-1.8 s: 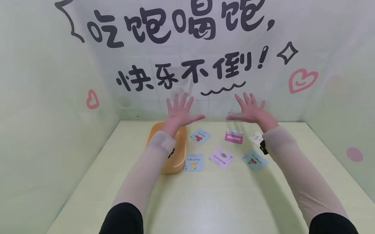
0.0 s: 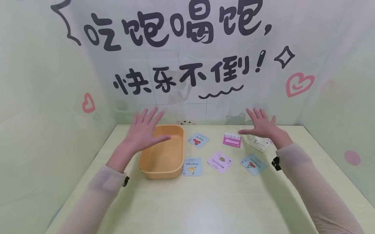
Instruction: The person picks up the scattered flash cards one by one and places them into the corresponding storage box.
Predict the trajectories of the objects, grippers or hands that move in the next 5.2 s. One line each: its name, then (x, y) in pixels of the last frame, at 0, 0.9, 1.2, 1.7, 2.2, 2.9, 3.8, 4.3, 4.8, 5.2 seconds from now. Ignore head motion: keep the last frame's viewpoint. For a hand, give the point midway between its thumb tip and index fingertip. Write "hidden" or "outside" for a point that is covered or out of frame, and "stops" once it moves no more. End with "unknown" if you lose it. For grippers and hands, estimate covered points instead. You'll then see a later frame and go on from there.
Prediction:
left hand: (162, 124) (150, 143) stops
right hand: (238, 120) (253, 128) (260, 130) (273, 135) (289, 141) (298, 153) (294, 162) (294, 161) unknown

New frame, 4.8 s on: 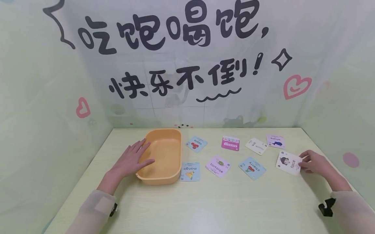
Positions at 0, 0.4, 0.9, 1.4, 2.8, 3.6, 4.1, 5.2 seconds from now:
white face flash card: (288, 162) (287, 162) (286, 155) (280, 145) (225, 139) (201, 138) (188, 140) (171, 155)

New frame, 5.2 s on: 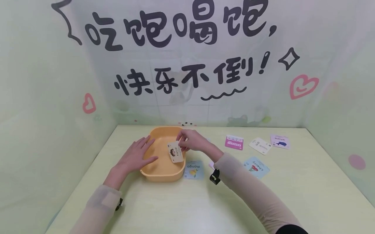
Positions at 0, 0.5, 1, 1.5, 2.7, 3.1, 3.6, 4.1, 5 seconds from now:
right hand: (173, 143) (176, 143) (184, 143) (198, 144) (221, 154) (231, 157) (245, 164) (255, 167) (255, 166)

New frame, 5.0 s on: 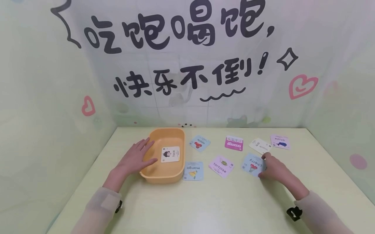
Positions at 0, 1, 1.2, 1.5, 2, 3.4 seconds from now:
blue cherry flash card: (254, 165) (248, 157) (243, 155) (229, 152) (208, 150) (172, 157)
right hand: (255, 166) (250, 153) (244, 151) (230, 148) (210, 144) (174, 150)

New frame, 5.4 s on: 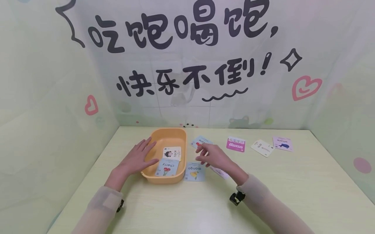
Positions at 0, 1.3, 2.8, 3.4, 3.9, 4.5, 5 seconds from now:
purple tortoise flash card: (220, 172) (220, 172) (220, 166) (216, 157) (203, 149) (182, 150) (173, 157)
right hand: (191, 156) (219, 164) (221, 161) (217, 150) (205, 142) (184, 144) (174, 151)

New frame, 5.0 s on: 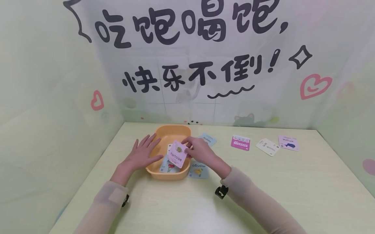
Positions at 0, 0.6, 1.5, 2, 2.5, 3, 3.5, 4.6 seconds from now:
purple tortoise flash card: (178, 154) (178, 161) (175, 165) stops
blue mango flash card: (199, 170) (199, 170) (199, 170) (199, 170) (198, 169) (199, 168) (201, 168) (206, 150)
right hand: (179, 148) (180, 150) (192, 154) (198, 168) (199, 169) (200, 167) (202, 163) (210, 142)

